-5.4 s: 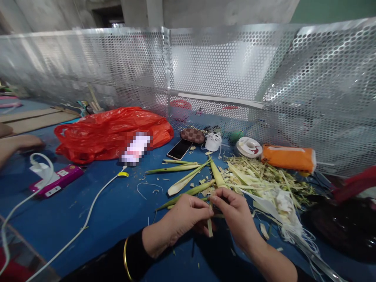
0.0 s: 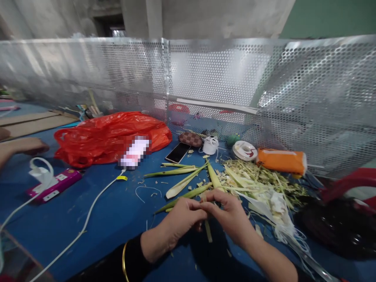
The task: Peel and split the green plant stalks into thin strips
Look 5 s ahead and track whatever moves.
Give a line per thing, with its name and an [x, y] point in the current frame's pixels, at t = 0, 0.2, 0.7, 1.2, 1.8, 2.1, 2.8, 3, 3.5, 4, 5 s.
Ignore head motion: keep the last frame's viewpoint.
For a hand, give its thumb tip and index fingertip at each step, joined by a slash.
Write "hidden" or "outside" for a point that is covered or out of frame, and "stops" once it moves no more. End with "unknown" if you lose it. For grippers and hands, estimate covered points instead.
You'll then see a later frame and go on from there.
small woven leaf-strip piece: [206, 219] [208, 219] [203, 201] [202, 197] [198, 188] [203, 192] [202, 194] [202, 194] [201, 194] [204, 200] [202, 197]
left hand: [209, 216]/[209, 224] [211, 216]/[207, 226] [205, 189]/[207, 203] [210, 201]/[208, 201] [205, 191]/[202, 182] [207, 195]/[205, 186] [207, 198]/[206, 189] [206, 197]/[205, 188] [202, 196]/[202, 186] [207, 199]/[210, 196] [202, 192]/[205, 192]
right hand: [205, 202]/[204, 207] [208, 201]/[208, 209] [217, 188]/[215, 194] [209, 200]/[214, 213] [209, 200]/[209, 205] [199, 202]/[195, 208] [201, 202]/[196, 205] [200, 204]/[198, 213] [199, 205]/[197, 215] [207, 202]/[199, 203] [204, 201]/[198, 205]

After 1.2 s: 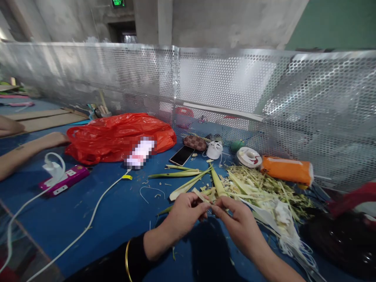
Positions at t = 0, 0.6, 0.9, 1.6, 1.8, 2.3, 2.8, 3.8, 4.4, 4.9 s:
small woven leaf-strip piece: [206, 201] [203, 191] [207, 195] [206, 197] [206, 197] [205, 197] [208, 203] [206, 200] [206, 203] [205, 208]
left hand: [214, 205]/[211, 205] [209, 194]/[206, 186] [212, 199]/[209, 189] [211, 201]/[210, 192] [210, 201]/[209, 191] [207, 199]/[206, 189] [211, 203]/[214, 200] [206, 195]/[209, 195] [216, 202]/[212, 200] [216, 209]/[212, 211]
right hand: [213, 204]/[217, 218] [214, 204]/[213, 209] [204, 205]/[199, 211] [205, 205]/[200, 208] [204, 207]/[202, 216] [203, 208]/[201, 218] [211, 206]/[203, 206] [208, 205]/[201, 208] [215, 199]/[216, 207] [213, 200]/[212, 206]

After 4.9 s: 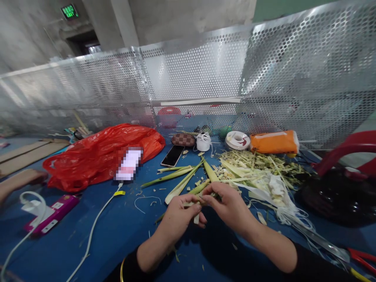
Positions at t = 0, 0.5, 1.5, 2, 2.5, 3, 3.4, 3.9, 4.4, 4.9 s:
small woven leaf-strip piece: [198, 205] [201, 215] [206, 211] [206, 210] [197, 200] [198, 202] [204, 221] [207, 227] [198, 195] [199, 193]
left hand: [207, 203]/[206, 205] [207, 211]/[211, 220] [206, 208]/[210, 209] [209, 211]/[212, 216] [201, 196]/[198, 191] [202, 198]/[201, 193] [205, 217]/[211, 222] [207, 227]/[213, 235] [194, 189]/[202, 187] [200, 195]/[202, 184]
right hand: [205, 195]/[205, 200] [206, 200]/[205, 206] [206, 196]/[207, 203] [207, 195]/[207, 203] [198, 200]/[208, 217] [199, 206]/[208, 219] [202, 199]/[200, 198] [204, 200]/[205, 209] [213, 187]/[214, 195] [194, 208]/[190, 211]

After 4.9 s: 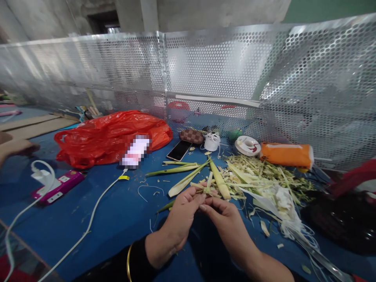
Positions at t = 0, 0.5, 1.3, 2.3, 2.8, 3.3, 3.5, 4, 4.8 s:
small woven leaf-strip piece: [207, 190] [208, 191] [203, 188] [207, 195] [206, 191] [203, 195] [202, 192] [205, 193] [204, 200]
left hand: [208, 193]/[210, 183] [210, 194]/[214, 186] [204, 188]/[207, 177] [211, 194]/[208, 191] [207, 192]/[206, 190] [205, 194]/[204, 191] [201, 192]/[199, 190] [206, 189]/[209, 192] [213, 202]/[213, 201]
right hand: [200, 204]/[195, 207] [200, 203]/[196, 208] [206, 197]/[204, 203] [212, 189]/[213, 191] [220, 186]/[214, 182] [207, 198]/[207, 206] [208, 199]/[206, 208] [216, 189]/[208, 192] [212, 192]/[209, 195]

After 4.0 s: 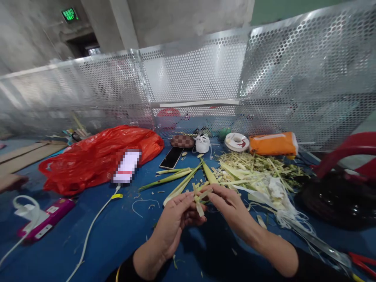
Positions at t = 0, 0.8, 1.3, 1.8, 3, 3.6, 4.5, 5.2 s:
small woven leaf-strip piece: [199, 199] [200, 206] [211, 226] [206, 231] stops
wide pale green leaf piece: hidden hidden hidden hidden [218, 198] [226, 194] [225, 195] [221, 190]
scissors with red and yellow handles: [340, 258] [340, 258] hidden hidden hidden hidden [329, 243] [311, 221]
left hand: [197, 195]/[202, 197] [206, 207]/[207, 205] [214, 223]/[222, 215] [219, 222]/[217, 213] [215, 200]/[213, 197] [225, 202]/[225, 209] [222, 207]/[225, 209] [221, 202]/[222, 205]
right hand: [206, 194]/[200, 197] [204, 197]/[201, 201] [259, 196]/[255, 197] [239, 171]/[240, 164] [223, 197]/[229, 206] unknown

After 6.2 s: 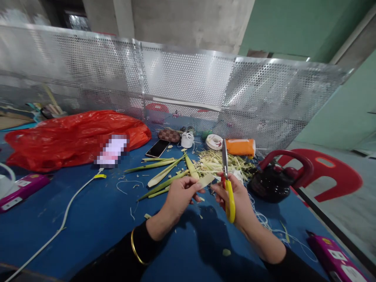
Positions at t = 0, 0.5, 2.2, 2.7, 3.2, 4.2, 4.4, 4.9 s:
wide pale green leaf piece: [206, 180] [188, 169] [198, 229] [198, 229] [198, 229] [221, 200] [222, 191] [246, 185]
scissors with red and yellow handles: [226, 176] [237, 163] hidden hidden [238, 229] [238, 191] [240, 182] [280, 177]
short white string: [126, 182] [126, 182] [130, 190] [120, 189] [116, 202] [120, 195] stops
left hand: [204, 184]/[203, 187] [188, 172]/[187, 174] [132, 184]/[133, 184] [131, 170]/[128, 171] [125, 187]/[123, 178] [210, 203]/[210, 204] [220, 194]/[215, 197] [204, 174]/[201, 186]
right hand: [211, 183]/[218, 176] [219, 171]/[227, 165] unknown

